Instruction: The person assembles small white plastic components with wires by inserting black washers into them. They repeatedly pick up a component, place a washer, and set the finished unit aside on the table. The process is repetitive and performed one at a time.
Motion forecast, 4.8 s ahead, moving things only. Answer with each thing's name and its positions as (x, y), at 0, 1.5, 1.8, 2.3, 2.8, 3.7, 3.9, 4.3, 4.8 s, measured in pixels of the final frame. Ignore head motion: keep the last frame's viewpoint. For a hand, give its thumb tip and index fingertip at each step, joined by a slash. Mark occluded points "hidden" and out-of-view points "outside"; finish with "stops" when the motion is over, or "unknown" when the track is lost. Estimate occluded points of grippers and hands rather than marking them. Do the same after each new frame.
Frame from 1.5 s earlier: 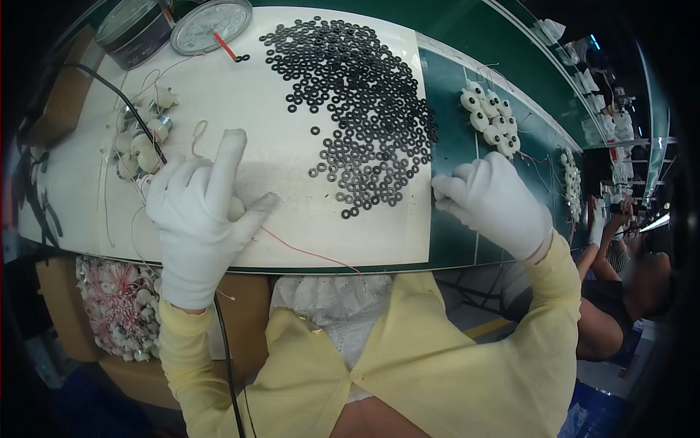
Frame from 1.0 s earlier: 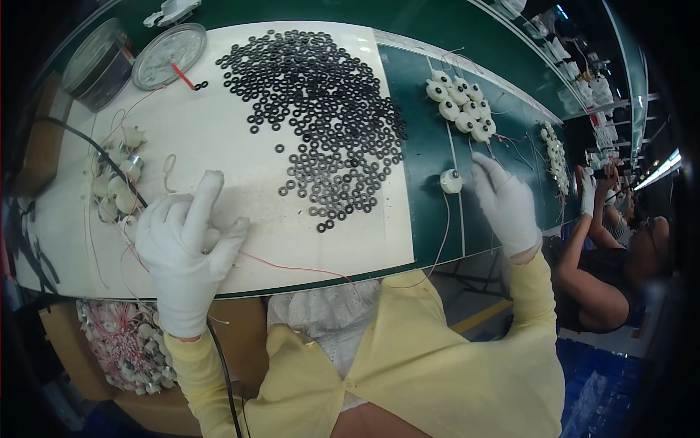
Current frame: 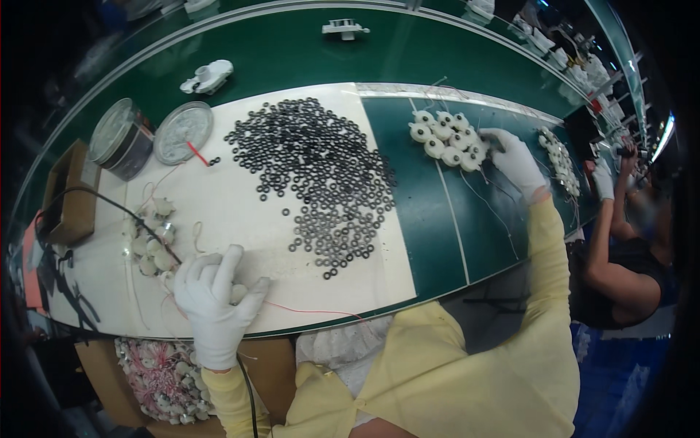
white plastic component with wires: (236, 292) (449, 227) (446, 225) (460, 240) (396, 248) (380, 244) (381, 248) (386, 252) (427, 248)
white plastic component with wires: hidden (178, 286) (178, 286) (178, 286) (187, 288) (207, 292) (212, 295) stops
left hand: (258, 280)/(237, 249) (108, 295)/(105, 293) (113, 218)/(103, 198) (160, 222)/(154, 202) (187, 290)/(176, 278) (204, 299)/(189, 277) (218, 306)/(196, 273) (226, 305)/(201, 270) (211, 309)/(201, 279)
right hand: (496, 149)/(483, 128) (429, 170)/(421, 235) (428, 169)/(415, 233) (447, 186)/(432, 239) (403, 250)/(398, 231) (404, 242)/(380, 236) (420, 242)/(389, 242) (407, 247)/(396, 238) (427, 251)/(433, 222)

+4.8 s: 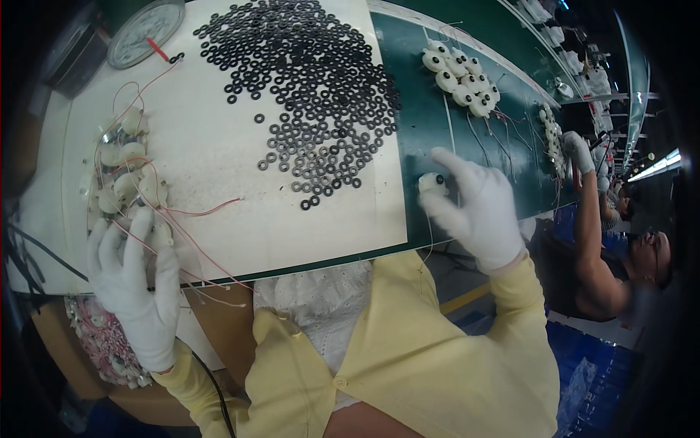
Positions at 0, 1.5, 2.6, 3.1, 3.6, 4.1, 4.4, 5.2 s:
white plastic component with wires: (432, 186) (489, 127) stops
white plastic component with wires: (157, 235) (172, 271) (488, 204) (399, 187) (379, 178) (389, 193) (389, 195) (380, 194)
white plastic component with wires: hidden hidden (100, 248) (115, 239) (111, 246) (176, 285) (192, 258) (192, 249)
left hand: (156, 250)/(142, 211) (192, 277)/(137, 255) (103, 245)/(90, 236) (115, 240)/(96, 213) (112, 245)/(89, 223) (160, 288)/(138, 250) (189, 264)/(178, 222) (197, 248)/(182, 216)
right hand: (425, 190)/(437, 158) (204, 220)/(171, 205) (474, 252)/(450, 231) (398, 191)/(384, 171) (386, 183)/(366, 159) (397, 200)/(387, 178) (395, 200)/(391, 179) (379, 207)/(384, 187)

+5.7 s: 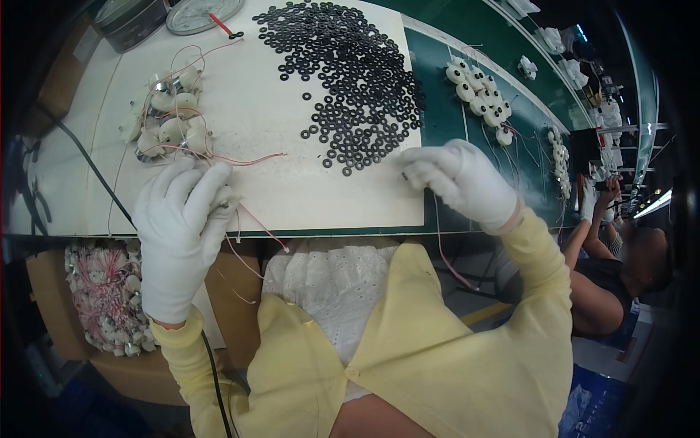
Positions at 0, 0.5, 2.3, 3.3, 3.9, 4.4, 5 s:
white plastic component with wires: (413, 173) (453, 184) (502, 134) stops
white plastic component with wires: (222, 200) (217, 199) (499, 179) (379, 156) (393, 173) (453, 172) (499, 157)
white plastic component with wires: (198, 140) (198, 140) (196, 143) (229, 177) (260, 190) (254, 193) (246, 196)
left hand: (221, 202)/(222, 163) (221, 203)/(219, 165) (203, 149)/(199, 121) (233, 193)/(215, 155) (257, 207)/(247, 165) (251, 205)/(238, 166) (248, 209)/(237, 171)
right hand: (414, 181)/(404, 164) (463, 173)/(466, 156) (509, 157)/(491, 153) (401, 167)/(388, 148) (410, 176)/(403, 167) (457, 174)/(463, 156) (491, 161)/(494, 150)

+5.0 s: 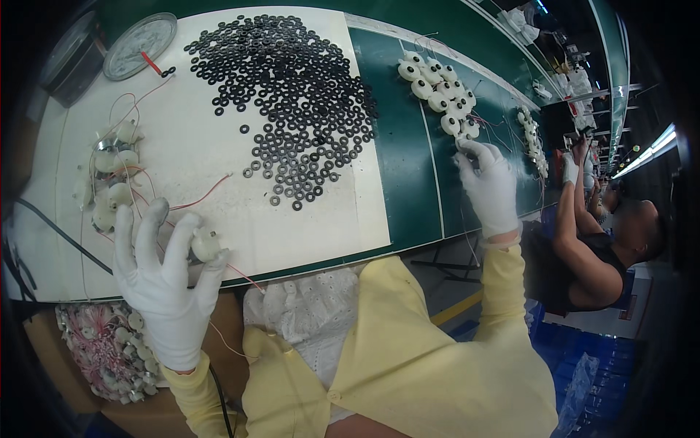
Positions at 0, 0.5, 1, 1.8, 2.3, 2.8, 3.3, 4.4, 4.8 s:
white plastic component with wires: (467, 153) (459, 137) stops
white plastic component with wires: (205, 243) (204, 243) (205, 248) (335, 246) (405, 216) (431, 195) (389, 185) (354, 171) (366, 190)
white plastic component with wires: hidden hidden hidden (94, 232) (102, 219) (117, 228) (151, 238) (173, 229) (173, 231)
left hand: (210, 254)/(189, 221) (208, 252)/(186, 220) (216, 257)/(189, 226) (353, 315)/(337, 234) (106, 221)/(94, 201) (124, 231)/(102, 212) (153, 238)/(132, 210) (172, 234)/(152, 205) (172, 233)/(152, 204)
right hand: (459, 157)/(462, 145) (491, 139)/(486, 124) (491, 131)/(492, 115) (331, 286)/(307, 184) (447, 229)/(377, 144) (472, 164)/(384, 135) (396, 204)/(393, 165) (354, 182)/(345, 150) (369, 204)/(360, 176)

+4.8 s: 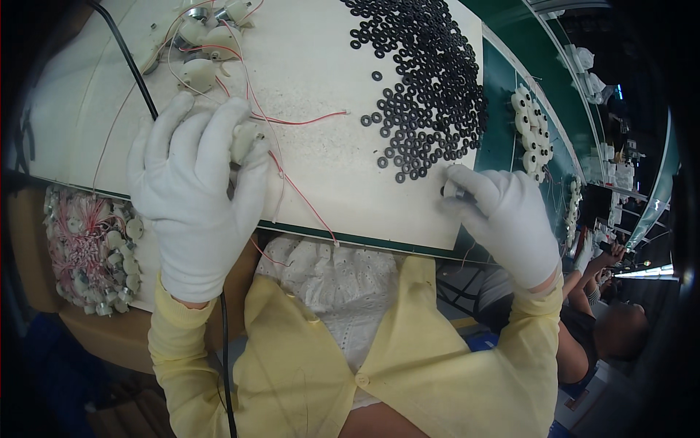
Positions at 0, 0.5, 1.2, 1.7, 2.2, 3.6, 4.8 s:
white plastic component with wires: (453, 191) (455, 177) (489, 206) (542, 172) hidden hidden hidden
white plastic component with wires: (246, 142) (246, 136) (228, 135) (223, 139) hidden (478, 191) (436, 172)
white plastic component with wires: (198, 74) (198, 74) (198, 74) (198, 74) (198, 74) (227, 159) (246, 147)
left hand: (237, 145)/(236, 101) (243, 140)/(241, 98) (233, 139)/(228, 97) (227, 141)/(223, 103) (303, 281)/(309, 198) (229, 155)/(236, 105) (244, 148)/(255, 102)
right hand: (449, 204)/(455, 176) (468, 198)/(455, 175) (473, 213)/(497, 190) (541, 183)/(550, 160) (574, 201)/(578, 173) (474, 193)/(483, 171) (448, 185)/(439, 167)

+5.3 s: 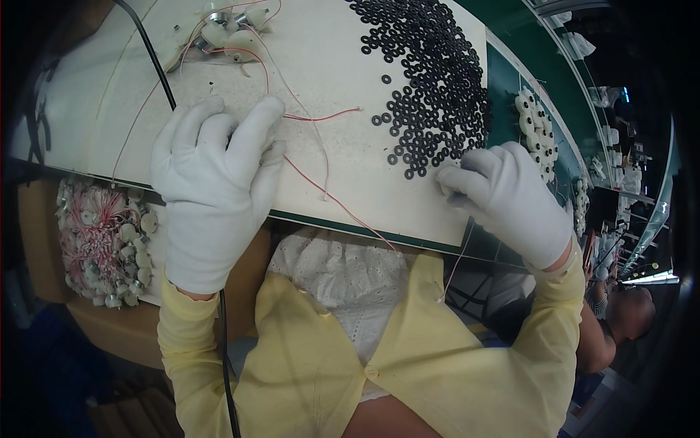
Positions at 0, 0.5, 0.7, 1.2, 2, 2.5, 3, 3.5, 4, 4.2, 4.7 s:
white plastic component with wires: (450, 180) (490, 202) (493, 209) (485, 206) (566, 166) (542, 131) hidden hidden hidden hidden hidden
white plastic component with wires: (266, 143) (259, 144) (253, 145) (242, 148) (226, 150) (160, 161) (337, 170) (534, 211) (474, 199) (464, 198) (454, 166)
white plastic component with wires: hidden hidden hidden hidden hidden hidden hidden hidden hidden (310, 161) (330, 195)
left hand: (265, 145)/(276, 104) (255, 147)/(269, 101) (252, 146)/(265, 100) (252, 146)/(261, 100) (235, 152)/(243, 109) (180, 163)/(172, 102) (417, 265)/(471, 218) (295, 3)/outside (299, 103)/(306, 77) (305, 151)/(319, 123) (329, 199)/(328, 159)
right hand: (460, 197)/(451, 180) (498, 240)/(488, 227) (501, 258)/(504, 240) (474, 234)/(479, 222) (562, 173)/(565, 153) (547, 143)/(535, 119) (609, 106)/(560, 66) (557, 174)/(487, 215) (453, 207)/(469, 177) (458, 208)/(462, 178) (453, 174)/(452, 147)

